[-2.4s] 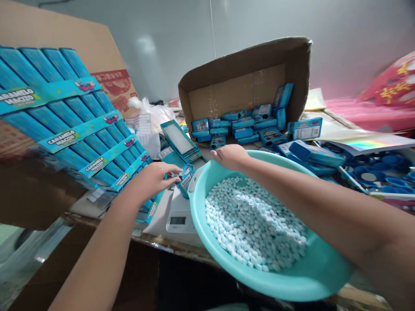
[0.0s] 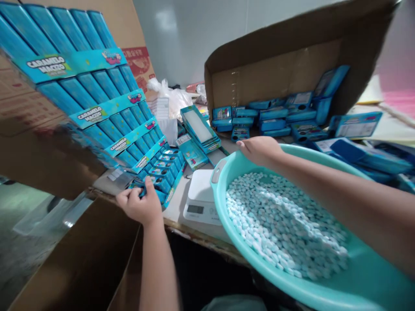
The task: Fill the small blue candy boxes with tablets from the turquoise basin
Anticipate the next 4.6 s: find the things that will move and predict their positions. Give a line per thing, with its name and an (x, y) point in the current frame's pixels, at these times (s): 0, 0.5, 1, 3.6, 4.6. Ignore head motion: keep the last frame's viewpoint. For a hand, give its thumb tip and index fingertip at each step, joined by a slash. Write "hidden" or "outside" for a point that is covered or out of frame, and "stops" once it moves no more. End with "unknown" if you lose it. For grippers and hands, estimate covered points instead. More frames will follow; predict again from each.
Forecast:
handful of blue caps: hidden hidden hidden outside (245, 165)
left hand: (149, 179)/(146, 192) (156, 194)/(142, 197) unknown
right hand: (236, 143)/(244, 152) (236, 142)/(243, 151) (237, 142)/(243, 150) (371, 122)/(387, 132) (237, 147)/(240, 157)

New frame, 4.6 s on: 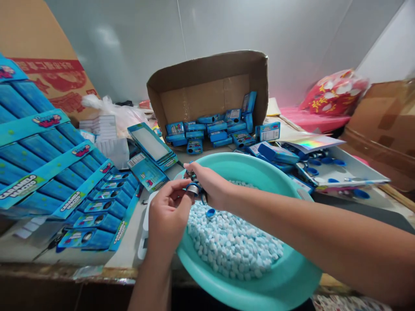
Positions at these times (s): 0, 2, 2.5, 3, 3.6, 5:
handful of blue caps: (193, 183) hidden hidden (214, 170) (216, 176) (206, 195)
left hand: (193, 191)/(190, 182) (355, 172)/(349, 172) (334, 182)/(330, 175) (206, 145)/(208, 138) (213, 213)/(219, 209) (128, 182)/(128, 176)

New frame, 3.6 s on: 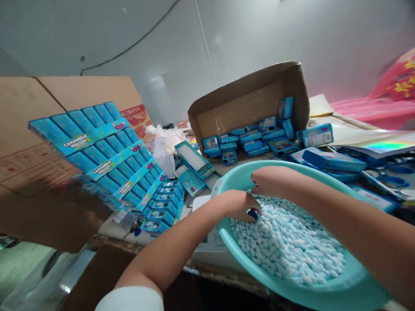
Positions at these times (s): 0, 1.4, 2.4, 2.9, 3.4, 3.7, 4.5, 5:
handful of blue caps: (254, 184) (246, 201) (253, 190) (256, 185) (248, 186) (229, 216) (231, 219) (224, 201)
left hand: (254, 220)/(260, 217) (178, 187)/(177, 183) (222, 178)/(224, 174) (253, 201)/(257, 196) (213, 182)/(219, 181) (171, 184)/(171, 184) (174, 192)/(171, 180) (182, 185)/(182, 176)
right hand: (257, 190)/(259, 188) (236, 211)/(249, 209) unknown

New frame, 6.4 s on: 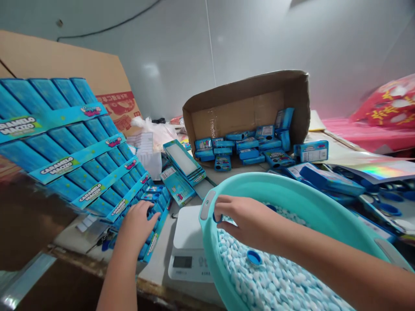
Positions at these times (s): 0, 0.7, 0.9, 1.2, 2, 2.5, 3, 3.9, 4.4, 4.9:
handful of blue caps: (219, 218) (215, 215) (214, 226) hidden hidden hidden hidden hidden hidden hidden
round blue cap: (254, 258) (254, 258) (254, 258) (254, 258) (249, 254) (246, 252) (236, 230) (268, 229) (286, 228) (267, 223)
left hand: (157, 212)/(154, 208) (184, 225)/(184, 215) (213, 239)/(220, 233) (154, 220)/(157, 216) (145, 217)/(148, 213) (147, 226)/(149, 216) (148, 225)/(150, 216) (151, 232)/(151, 230) (145, 225)/(141, 228) (149, 229)/(141, 232)
right hand: (221, 226)/(220, 225) (216, 224)/(208, 210) (205, 246)/(203, 222) (220, 235)/(220, 226) (254, 272)/(244, 254) (260, 270)/(241, 260) (239, 231)/(223, 230) (244, 226)/(228, 220) (270, 220)/(268, 216) (258, 224)/(255, 222)

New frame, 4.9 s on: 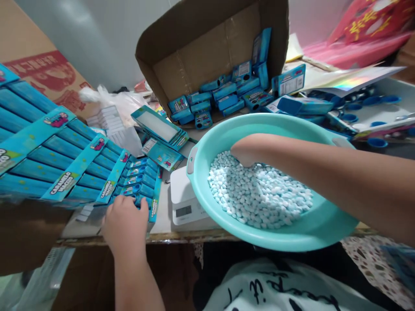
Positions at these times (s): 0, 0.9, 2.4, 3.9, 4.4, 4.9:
small blue candy box: (113, 217) (113, 217) (113, 217) (113, 217) (121, 215) (113, 215)
round blue cap: (248, 159) (213, 159) (202, 178) (208, 179) (210, 181) (212, 183)
display tray of blue candy boxes: (138, 183) (138, 183) (138, 183) (138, 183) (132, 192) (130, 191)
left hand: (141, 198)/(135, 203) (151, 188)/(144, 179) (126, 212)/(129, 206) unknown
right hand: (241, 164)/(238, 163) (217, 166)/(206, 165) (210, 174)/(197, 179) (214, 176)/(201, 184) (215, 177)/(206, 186) (215, 180)/(205, 185)

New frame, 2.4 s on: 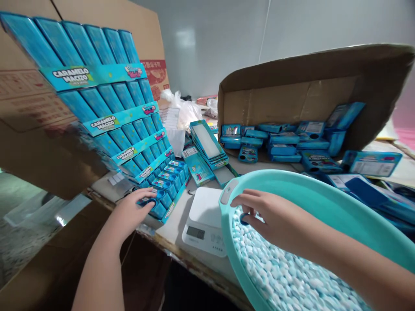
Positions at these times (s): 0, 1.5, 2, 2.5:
right hand: (248, 215)/(231, 212) (250, 220)/(233, 218) stops

